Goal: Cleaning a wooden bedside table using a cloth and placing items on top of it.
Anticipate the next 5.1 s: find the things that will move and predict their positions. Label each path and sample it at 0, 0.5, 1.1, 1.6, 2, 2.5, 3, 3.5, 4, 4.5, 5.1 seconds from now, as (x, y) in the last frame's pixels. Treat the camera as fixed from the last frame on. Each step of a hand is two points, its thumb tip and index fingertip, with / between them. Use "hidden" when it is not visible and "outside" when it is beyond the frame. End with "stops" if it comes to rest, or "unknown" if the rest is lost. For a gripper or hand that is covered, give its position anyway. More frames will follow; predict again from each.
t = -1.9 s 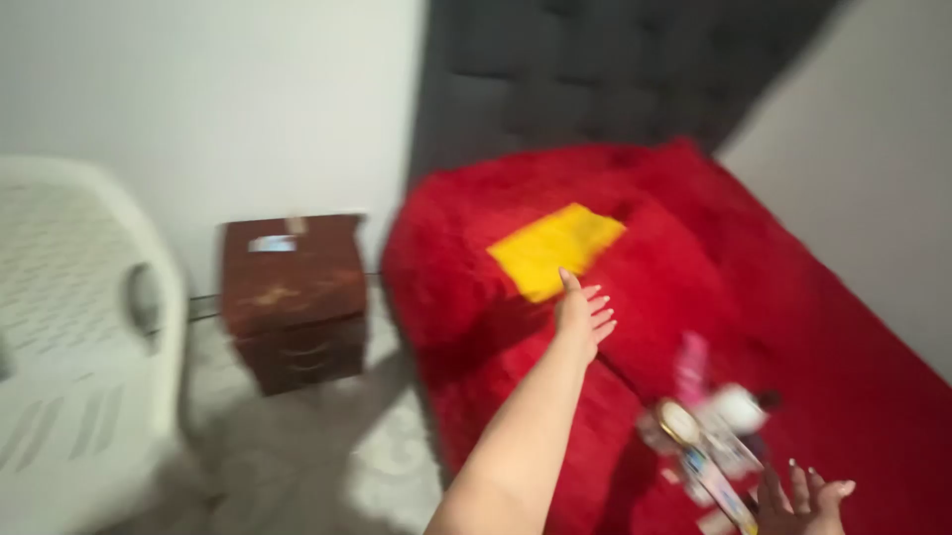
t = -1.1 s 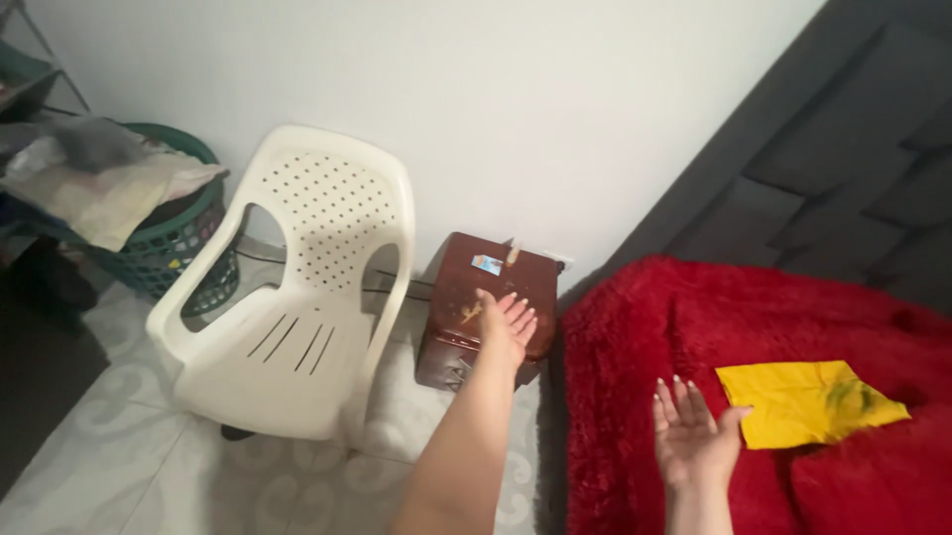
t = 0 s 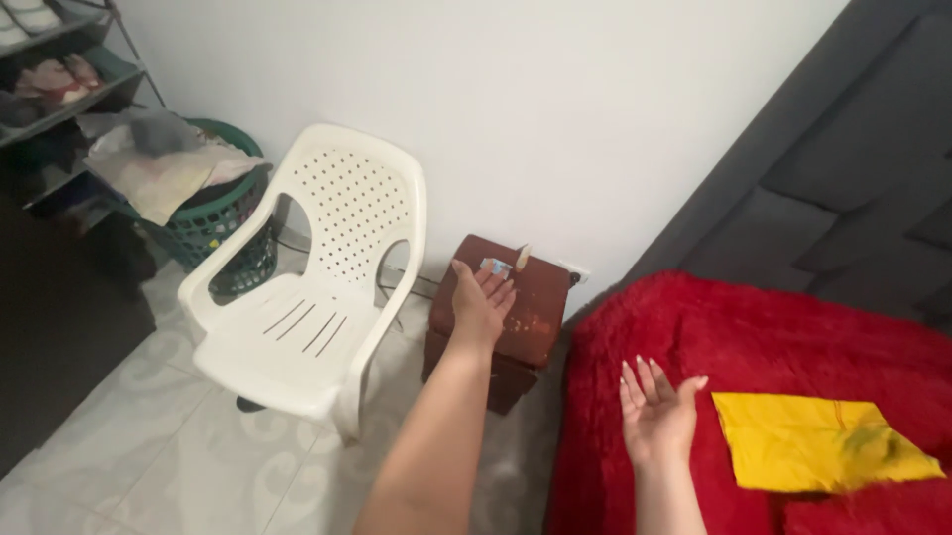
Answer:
small light blue packet: (497, 267) (497, 267) (497, 267) (497, 267) (497, 267) (497, 267) (496, 265) (496, 256) (504, 256) (518, 254) (579, 260)
small cream cosmetic tube: (522, 257) (522, 257) (522, 257) (522, 257) (522, 257) (522, 257) (522, 257) (518, 263) (522, 268) (532, 270) (585, 283)
left hand: (454, 263)/(493, 262) (471, 233)/(502, 241) (473, 219)/(495, 231) (476, 229)/(492, 240) (495, 242)/(493, 252) (504, 272)/(490, 264) (504, 285)/(486, 271) (504, 272)/(500, 273) (514, 274)/(509, 274) (526, 278)/(521, 274) (575, 287)/(572, 278)
right hand: (708, 378)/(649, 361) (665, 330)/(625, 328) (609, 284)/(586, 293) (579, 269)/(567, 280) (559, 272)/(559, 280) (531, 276)/(546, 280) (518, 272)/(548, 268) (515, 274)/(537, 267) (523, 279)/(533, 276) (531, 282)/(543, 280) (578, 298)/(592, 290)

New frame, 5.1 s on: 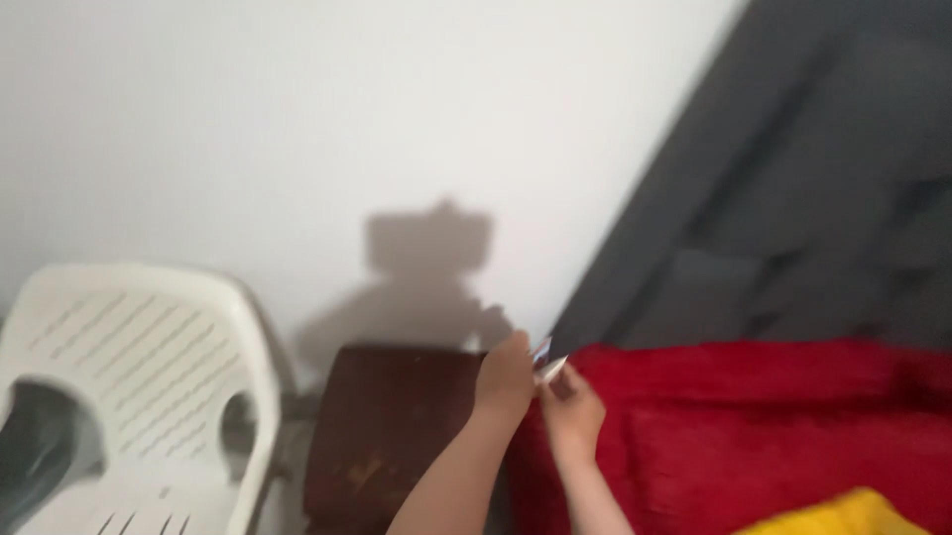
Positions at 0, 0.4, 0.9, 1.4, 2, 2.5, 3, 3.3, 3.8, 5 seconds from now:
yellow printed cloth: (840, 519) (840, 519) (840, 519) (840, 519) (840, 519) (840, 519) (840, 519) (840, 519) (812, 519) outside
small light blue packet: (541, 352) (761, 481) outside outside outside outside hidden hidden hidden hidden
small cream cosmetic tube: (552, 370) (764, 513) outside outside outside hidden hidden hidden hidden hidden
left hand: (531, 365)/(523, 352) (746, 482)/(737, 471) outside outside outside outside outside outside outside outside
right hand: (539, 380)/(555, 359) (735, 520)/(765, 494) outside outside outside outside outside outside outside outside

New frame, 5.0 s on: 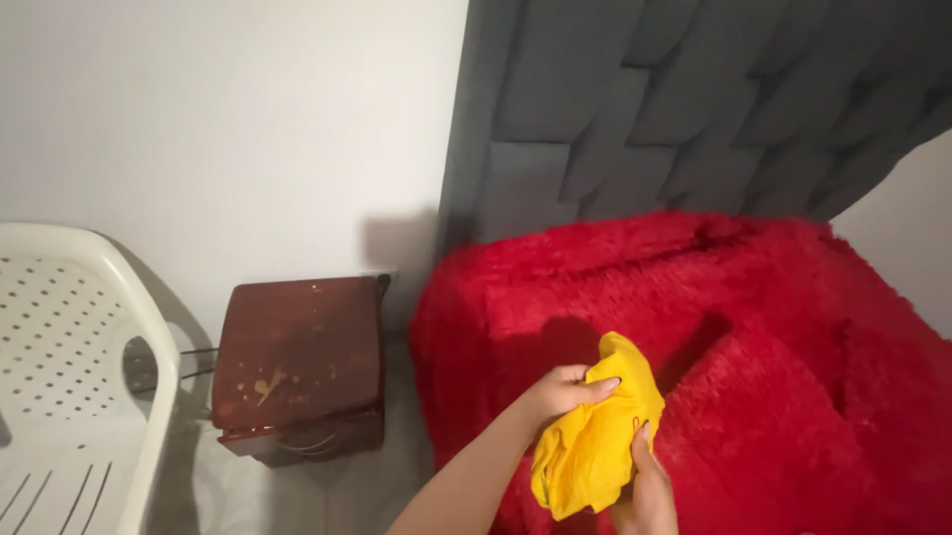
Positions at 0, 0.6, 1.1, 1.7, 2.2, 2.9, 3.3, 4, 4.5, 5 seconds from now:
yellow printed cloth: (601, 428) (624, 433) (647, 408) (640, 411) (619, 405) (614, 409) (623, 411) (586, 417) (669, 401) (650, 499)
left hand: (613, 381)/(629, 382) (620, 363)/(609, 330) (649, 362)/(607, 328) (641, 412)/(632, 338) (631, 330)/(634, 333) (645, 348)/(623, 344) (618, 316)/(633, 331) (530, 352)/(588, 358) (690, 432)/(696, 428) (652, 477)/(661, 470)
right hand: (647, 431)/(616, 415) (683, 456)/(654, 438) (687, 459)/(682, 437) (665, 456)/(683, 438) (690, 447)/(693, 440) (693, 454)/(694, 445) (703, 452)/(712, 438) (667, 459)/(675, 443) (683, 469)/(678, 446) (679, 491)/(663, 472)

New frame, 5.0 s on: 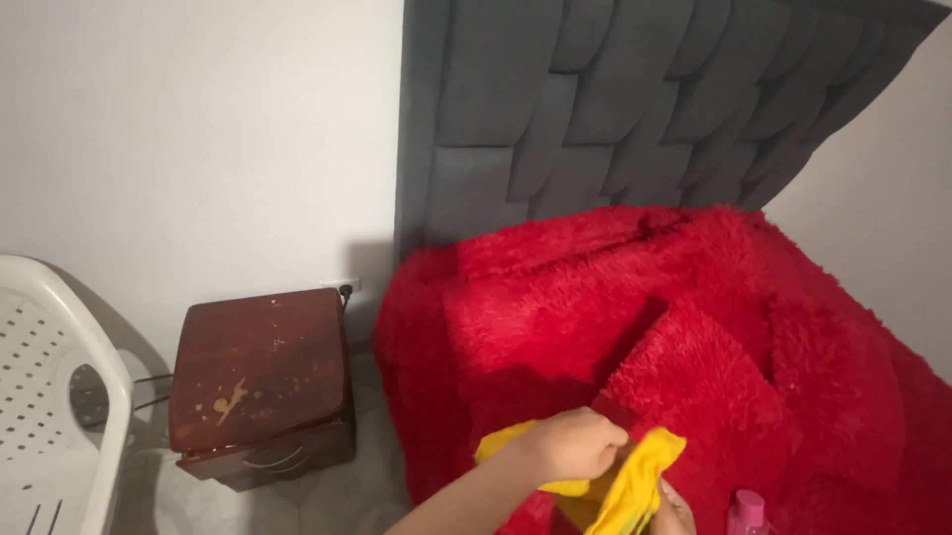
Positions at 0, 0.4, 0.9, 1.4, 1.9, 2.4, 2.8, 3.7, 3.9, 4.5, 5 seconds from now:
yellow printed cloth: (617, 483) (586, 436) (542, 490) (559, 474) (531, 485) (435, 480) (313, 482) (174, 376) (167, 363) (204, 403) (221, 386)
left hand: (612, 459)/(620, 451) (571, 368)/(571, 378) (602, 459)/(596, 454) (575, 511)/(578, 443) (489, 443)/(486, 435) (381, 460)/(383, 458) (260, 472)/(269, 469) (154, 375)/(167, 349) (151, 393)/(163, 362) (229, 399)/(184, 385) (238, 376)/(192, 371)
right hand: (648, 475)/(633, 458) (654, 462)/(657, 441) (584, 471)/(629, 416) (600, 479)/(605, 454) (569, 473)/(582, 454) (493, 482)/(497, 468) (355, 469)/(359, 457) (239, 398)/(238, 377) (244, 388)/(235, 368) (228, 441)/(243, 404) (245, 428)/(250, 379)

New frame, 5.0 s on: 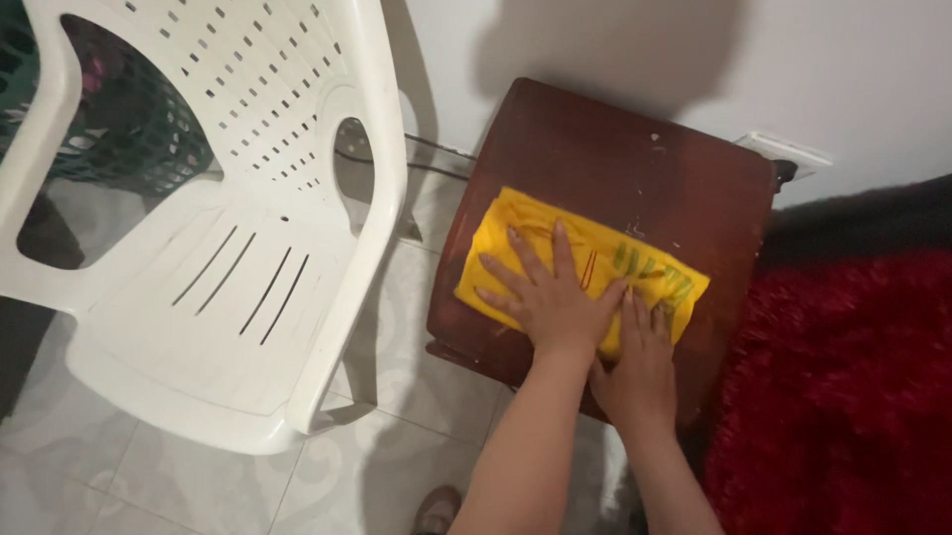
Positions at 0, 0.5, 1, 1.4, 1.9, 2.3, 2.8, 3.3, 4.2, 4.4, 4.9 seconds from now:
yellow printed cloth: (583, 276) (597, 210) (626, 171) (667, 175) (769, 216) (779, 222) (763, 259) (737, 320) (597, 301) (585, 281) (588, 202)
left hand: (625, 282)/(554, 226) (635, 220)/(571, 160) (656, 192)/(618, 122) (677, 197)/(675, 141) (791, 268)/(804, 209) (791, 271)/(787, 253) (785, 305)/(775, 289) (757, 377)/(777, 332) (621, 321)/(607, 265) (612, 298)/(590, 241) (611, 219)/(594, 163)
right hand: (584, 357)/(631, 292) (590, 290)/(641, 232) (604, 249)/(658, 200) (618, 254)/(683, 205) (712, 291)/(789, 273) (721, 297)/(785, 285) (707, 360)/(741, 352) (686, 389)/(719, 373) (566, 389)/(624, 335) (560, 361)/(617, 309) (553, 283)/(612, 234)

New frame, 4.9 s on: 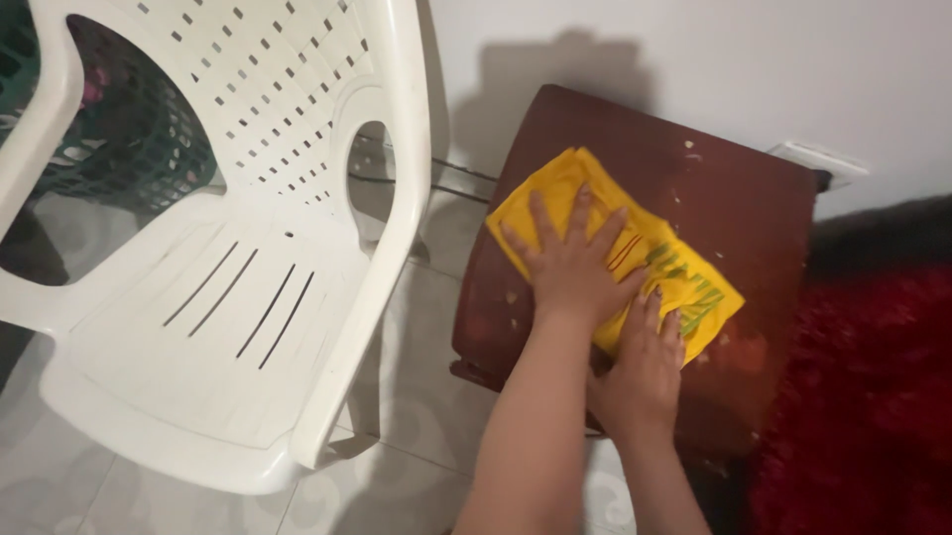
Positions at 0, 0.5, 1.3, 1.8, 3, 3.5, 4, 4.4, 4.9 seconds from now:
yellow printed cloth: (614, 256) (625, 172) (615, 139) (612, 160) (565, 270) (558, 308) (583, 321) (592, 322) (593, 326)
left hand: (644, 276)/(619, 210) (652, 191)/(632, 130) (612, 121)/(570, 79) (597, 156)/(565, 111) (554, 273)/(525, 224) (563, 310)/(528, 260) (616, 322)/(552, 271) (615, 336)/(592, 274) (609, 344)/(602, 287)
right hand: (576, 350)/(645, 291) (585, 259)/(649, 208) (575, 212)/(628, 157) (566, 256)/(620, 183) (538, 369)/(583, 286) (544, 415)/(592, 326) (589, 416)/(641, 334) (586, 400)/(635, 328) (591, 391)/(634, 329)

